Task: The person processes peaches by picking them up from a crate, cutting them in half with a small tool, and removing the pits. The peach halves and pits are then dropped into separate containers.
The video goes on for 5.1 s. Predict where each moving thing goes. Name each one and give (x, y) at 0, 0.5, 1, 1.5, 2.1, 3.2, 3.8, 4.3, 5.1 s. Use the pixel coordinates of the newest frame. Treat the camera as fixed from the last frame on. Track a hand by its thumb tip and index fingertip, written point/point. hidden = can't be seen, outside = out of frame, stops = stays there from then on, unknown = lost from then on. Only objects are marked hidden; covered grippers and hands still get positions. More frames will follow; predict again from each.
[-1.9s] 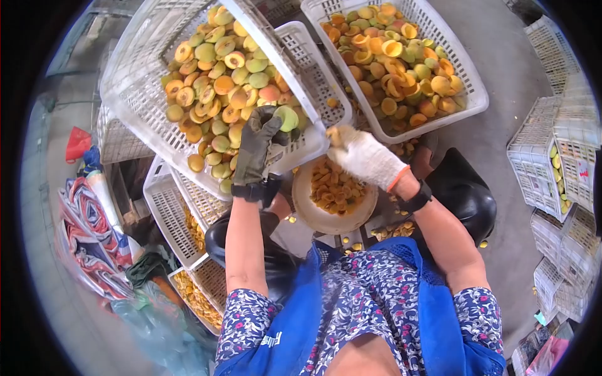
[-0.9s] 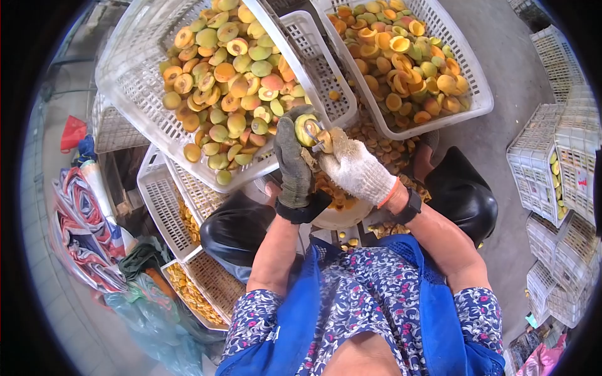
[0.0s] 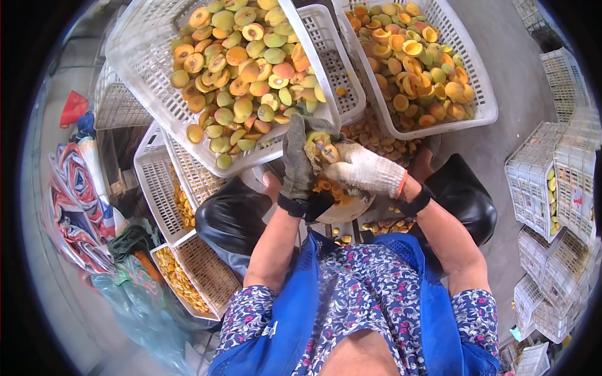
small metal pitting tool: (325, 150) (315, 171) (324, 193) (329, 185) (324, 125) (331, 125) (333, 157) (331, 146) (328, 130)
green peach half: (318, 144) (310, 160) (284, 159) (354, 34) hidden hidden hidden hidden hidden
yellow-orange peach half: hidden hidden hidden hidden (304, 105) (325, 113) (323, 146) (291, 167) hidden
peach pit with yellow flesh: hidden hidden (311, 183) (322, 180) (321, 112) (335, 101) hidden hidden hidden
left hand: (294, 117)/(322, 125) (304, 130)/(320, 150) (314, 162)/(307, 162) (284, 80)/(291, 69) (299, 112)/(299, 90) (315, 123)/(321, 112) (300, 115)/(328, 126) (278, 137)/(300, 147) (256, 80)/(254, 69)
right hand: (332, 169)/(328, 170) (316, 188)/(313, 184) (330, 212)/(322, 210) (341, 196)/(342, 190) (330, 155)/(327, 141) (329, 147)/(321, 132) (332, 173)/(326, 178) (350, 203)/(346, 199) (328, 154)/(330, 143)

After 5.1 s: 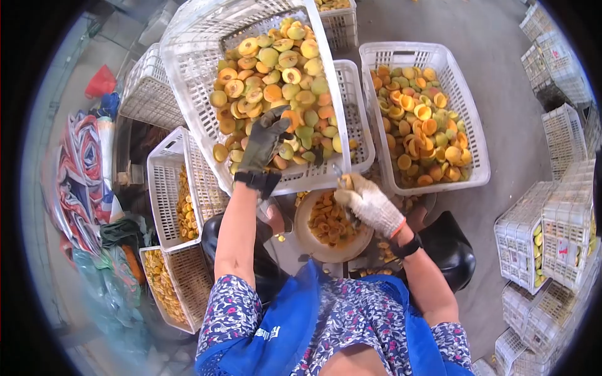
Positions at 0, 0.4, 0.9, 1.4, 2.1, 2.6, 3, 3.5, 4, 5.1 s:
small metal pitting tool: (341, 177) (341, 169) (343, 182) (347, 184) (353, 188) (352, 167) (343, 178) (335, 191) (333, 231) (344, 169)
orange peach half: (290, 120) (334, 159) (340, 170) (341, 161) hidden hidden hidden hidden hidden hidden
yellow-orange peach half: hidden hidden hidden hidden (309, 111) (346, 159) (341, 169) (332, 181) (296, 172) hidden
left hand: (289, 121)/(288, 110) (321, 153)/(334, 140) (333, 150)/(350, 159) (335, 160)/(341, 149) (315, 116)/(310, 108) (335, 153)/(343, 142) (326, 158)/(345, 156) (318, 153)/(339, 170) (281, 151)/(304, 158) (332, 173)/(332, 145)
right hand: (338, 197)/(341, 188) (345, 199)/(338, 185) (342, 203)/(340, 191) (345, 242)/(345, 242) (349, 203)/(350, 198) (356, 192)/(352, 183) (346, 200)/(343, 191) (334, 202)/(336, 199) (337, 240)/(340, 237) (349, 191)/(345, 182)

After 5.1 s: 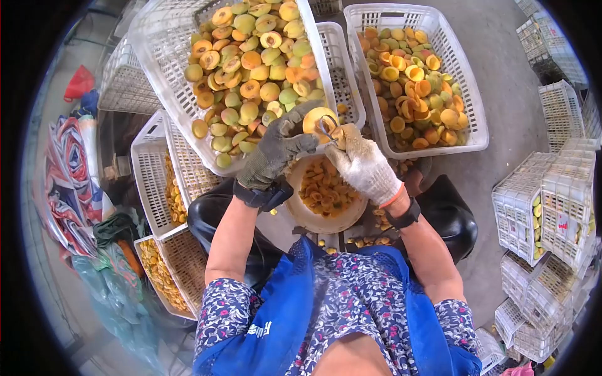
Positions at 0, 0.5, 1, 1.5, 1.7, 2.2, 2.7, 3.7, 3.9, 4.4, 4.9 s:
small metal pitting tool: (332, 133) (333, 137) (337, 149) (331, 153) (327, 162) (331, 203) (320, 182) (343, 130) (344, 132) (348, 134) (325, 156)
yellow-orange peach half: (319, 123) (324, 125) (331, 137) (325, 144) (323, 150) (281, 144) hidden hidden hidden hidden hidden
orange peach half: hidden hidden hidden hidden hidden hidden hidden (330, 116) (334, 118) (342, 124) (322, 148)
left hand: (319, 137)/(318, 106) (302, 116)/(327, 106) (318, 116)/(338, 120) (319, 131)/(326, 130) (315, 122)/(334, 138) (271, 116)/(293, 128) (271, 96)/(280, 83) (323, 128)/(321, 99) (328, 125)/(328, 103) (336, 132)/(334, 110) (312, 111)/(330, 132)
right hand: (339, 156)/(334, 146) (340, 162)/(336, 151) (343, 170)/(341, 161) (332, 172)/(332, 162) (329, 178)/(325, 168) (330, 220)/(327, 215) (331, 196)/(333, 185) (338, 146)/(337, 144) (337, 145)/(336, 140) (340, 148)/(335, 153) (321, 170)/(320, 173)

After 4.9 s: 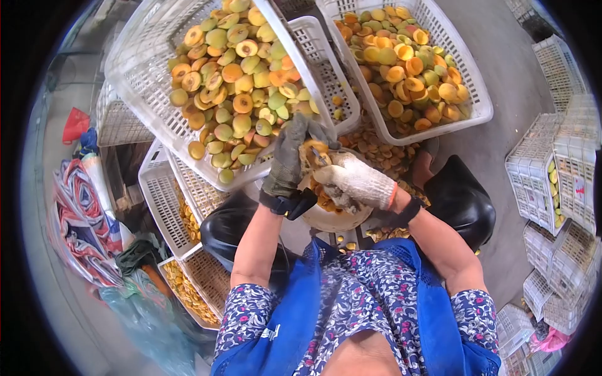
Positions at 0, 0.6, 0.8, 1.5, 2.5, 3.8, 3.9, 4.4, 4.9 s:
small metal pitting tool: (320, 159) (305, 191) (331, 198) (321, 149) (324, 145) (330, 183) (331, 181) (330, 131) (338, 127)
orange peach half: (313, 152) (297, 173) (278, 124) hidden hidden hidden hidden hidden hidden
orange peach half: hidden hidden hidden (274, 115) (315, 136) (380, 53) hidden hidden hidden
yellow-green peach half: hidden hidden hidden hidden hidden hidden hidden (306, 116) (325, 117)
left hand: (296, 116)/(319, 134) (276, 141)/(291, 160) (236, 114)/(261, 109) (269, 116)/(266, 104) (291, 123)/(308, 118) (287, 91)/(281, 77) (293, 94)/(289, 78) (302, 121)/(301, 103) (328, 130)/(313, 109)
right hand: (317, 174)/(318, 177) (310, 205)/(308, 216) (329, 210)/(330, 204) (325, 169)/(322, 161) (328, 170)/(327, 163) (336, 193)/(338, 189) (337, 186)/(339, 182) (336, 158)/(331, 148) (343, 154)/(338, 144)

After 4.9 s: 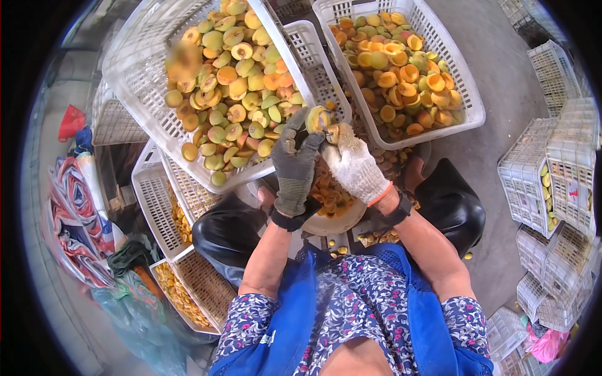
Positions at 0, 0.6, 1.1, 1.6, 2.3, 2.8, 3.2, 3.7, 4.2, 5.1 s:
small metal pitting tool: (329, 131) (315, 147) (316, 154) (317, 147) (315, 154) (319, 161) (313, 170) (309, 188) (312, 176) (317, 138)
yellow-green peach half: (317, 120) (310, 137) (308, 145) (300, 139) (305, 147) (311, 157) (304, 163) (303, 177) (274, 172) hidden
left hand: (319, 134)/(305, 112) (294, 130)/(306, 122) (291, 126)/(310, 127) (287, 143)/(298, 120) (290, 146)/(305, 132) (299, 143)/(311, 140) (291, 133)/(309, 151) (301, 152)/(307, 170) (264, 145)/(274, 148) (266, 123)/(280, 109)
right hand: (334, 157)/(329, 147) (316, 167)/(318, 158) (316, 167)/(317, 159) (320, 172)/(317, 164) (321, 179)/(318, 172) (317, 177)/(316, 182) (311, 185)/(311, 174) (308, 207)/(312, 202) (310, 195)/(305, 195) (314, 161)/(317, 147)

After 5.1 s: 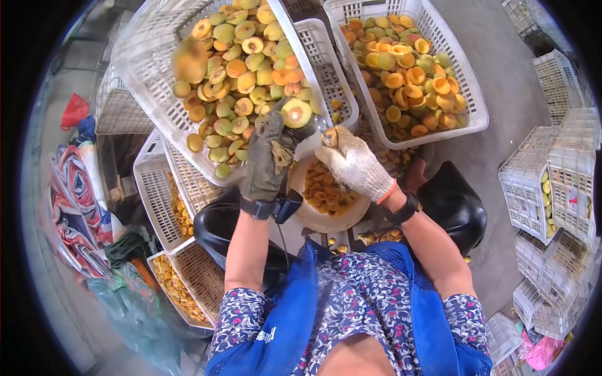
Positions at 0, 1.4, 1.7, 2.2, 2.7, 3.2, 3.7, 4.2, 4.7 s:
small metal pitting tool: (325, 133) (333, 139) (327, 144) (318, 161) (325, 194) (328, 170) (323, 144) (323, 154) (316, 171)
green peach half: (296, 113) (319, 126) (316, 136) (312, 151) (268, 152) (346, 114) (428, 85) stops
yellow peach half: hidden hidden hidden hidden hidden hidden (316, 135) (319, 143) (309, 162)
left hand: (276, 115)/(290, 102) (320, 137)/(313, 111) (309, 133)/(315, 111) (297, 117)/(320, 135) (245, 136)/(268, 130) (293, 115)/(280, 100) (300, 130)/(316, 114) (301, 122)/(327, 127) (290, 135)/(317, 154)
right hand: (322, 155)/(325, 142) (325, 163)/(324, 153) (327, 159)/(325, 154) (316, 174)/(317, 175) (328, 204)/(328, 198) (334, 184)/(335, 180) (331, 170)/(326, 162) (324, 169)/(321, 167) (319, 185)/(319, 182)

